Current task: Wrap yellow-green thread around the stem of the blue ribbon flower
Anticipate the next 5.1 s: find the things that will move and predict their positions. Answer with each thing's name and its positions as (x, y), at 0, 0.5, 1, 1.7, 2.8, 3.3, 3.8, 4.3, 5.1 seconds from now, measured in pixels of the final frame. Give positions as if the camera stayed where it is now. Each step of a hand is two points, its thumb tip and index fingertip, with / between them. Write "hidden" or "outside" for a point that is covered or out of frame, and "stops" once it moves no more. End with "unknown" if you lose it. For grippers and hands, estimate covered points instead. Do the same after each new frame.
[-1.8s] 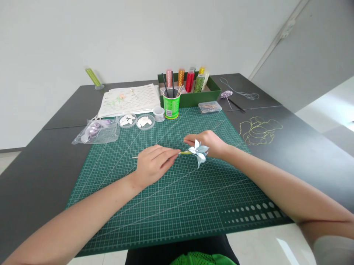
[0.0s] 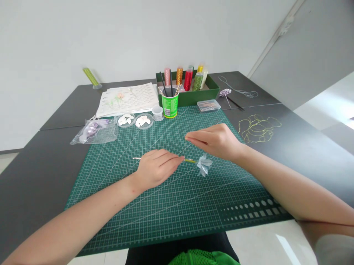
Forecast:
blue ribbon flower with stem: (200, 163) (198, 157) (184, 135) (181, 131) (198, 158) (200, 161) (180, 133) (179, 132) (195, 156)
left hand: (179, 163)/(184, 160) (176, 158)/(181, 154) (168, 143)/(170, 140) (167, 139)/(170, 138) (179, 161)/(180, 160) (178, 162)/(183, 160) (165, 142)/(167, 141) (164, 141)/(167, 140) (176, 155)/(177, 155)
right hand: (189, 139)/(188, 141) (187, 143)/(188, 147) (184, 148)/(186, 149) (189, 155)/(190, 160) (194, 140)/(192, 142) (187, 141)/(187, 144) (181, 147)/(184, 151) (183, 157)/(183, 161) (195, 143)/(194, 148)

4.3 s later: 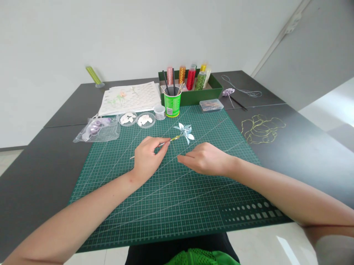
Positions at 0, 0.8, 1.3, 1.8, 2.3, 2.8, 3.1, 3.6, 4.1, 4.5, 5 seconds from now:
blue ribbon flower with stem: (182, 134) (198, 158) (204, 169) (197, 155) (178, 130) (184, 136) (198, 156) (203, 162) (181, 135) (170, 130) (176, 132)
left hand: (168, 142)/(170, 141) (179, 157)/(180, 157) (184, 168)/(187, 167) (179, 158)/(182, 157) (166, 138)/(168, 136) (171, 142)/(173, 141) (181, 154)/(183, 153) (184, 162)/(188, 160) (170, 144)/(175, 140) (161, 141)/(166, 136) (165, 142)/(171, 137)
right hand: (186, 159)/(185, 162) (199, 146)/(198, 151) (194, 143)/(195, 145) (187, 145)/(190, 149) (186, 152)/(185, 154) (186, 156)/(186, 161) (192, 149)/(185, 150) (190, 137)/(186, 138) (194, 127)/(195, 134) (238, 117)/(238, 122) (202, 120)/(192, 115)

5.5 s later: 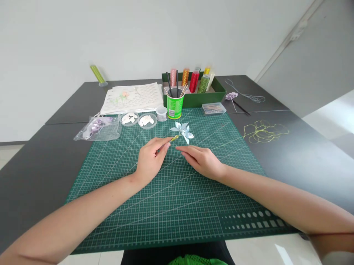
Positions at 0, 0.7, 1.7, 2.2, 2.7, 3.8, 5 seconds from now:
blue ribbon flower with stem: (180, 134) (200, 151) (215, 167) (211, 156) (211, 162) (213, 163) (204, 158)
yellow-green thread: (264, 132) (276, 138) (281, 138) (274, 133) (266, 134) (268, 137) (255, 137)
left hand: (169, 144)/(175, 138) (184, 158)/(186, 159) (198, 169)/(199, 167) (195, 161)/(195, 160) (192, 166)/(195, 163) (198, 167)/(198, 165) (187, 159)/(191, 156)
right hand: (183, 154)/(176, 150) (202, 166)/(191, 163) (215, 159)/(203, 155) (209, 203)/(196, 197) (215, 152)/(202, 147) (224, 159)/(213, 154) (196, 150)/(192, 151)

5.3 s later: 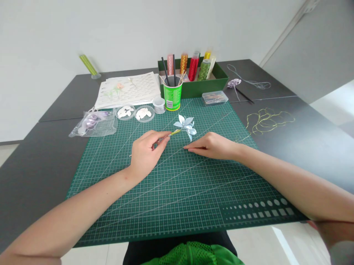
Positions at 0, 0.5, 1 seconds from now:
blue ribbon flower with stem: (182, 128) (182, 128) (201, 145)
left hand: (168, 138)/(171, 135) (170, 137)/(172, 135) (185, 156)/(185, 155)
right hand: (190, 151)/(184, 151) (193, 173)/(184, 174) (204, 158)/(187, 153)

